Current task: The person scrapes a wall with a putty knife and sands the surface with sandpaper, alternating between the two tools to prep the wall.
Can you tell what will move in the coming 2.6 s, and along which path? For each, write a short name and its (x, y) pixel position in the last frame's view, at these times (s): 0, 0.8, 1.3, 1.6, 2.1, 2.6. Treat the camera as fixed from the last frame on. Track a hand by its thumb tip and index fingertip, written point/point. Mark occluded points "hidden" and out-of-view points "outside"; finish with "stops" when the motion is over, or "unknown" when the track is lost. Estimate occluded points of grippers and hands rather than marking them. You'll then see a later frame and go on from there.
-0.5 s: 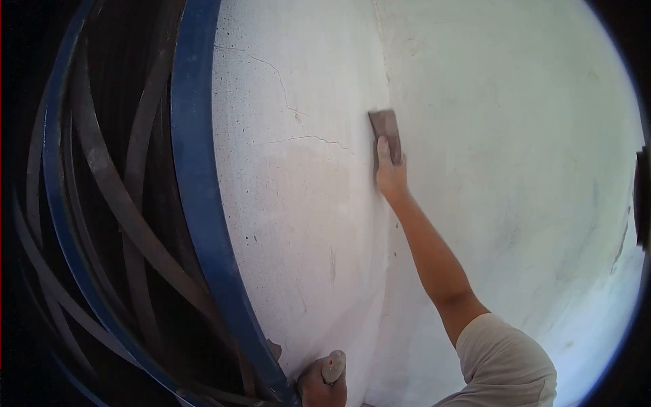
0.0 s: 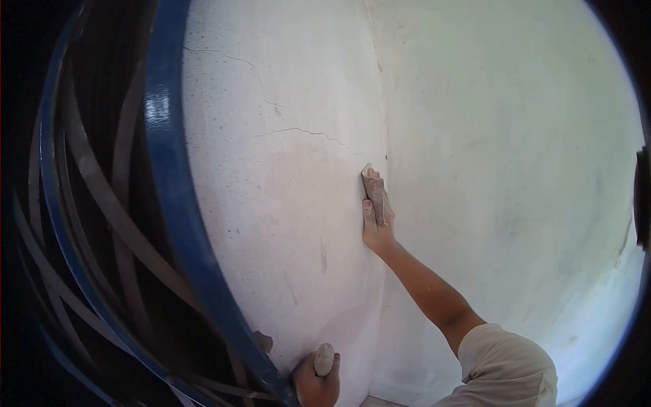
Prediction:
folded sandpaper sheet: (375, 193) (372, 155) (368, 73) (366, 106) (375, 89) (378, 63)
right hand: (369, 200)/(370, 176) (372, 177)/(374, 144) (365, 96)/(373, 66) (368, 131)/(372, 101) (374, 113)/(378, 92) (375, 71)/(377, 59)

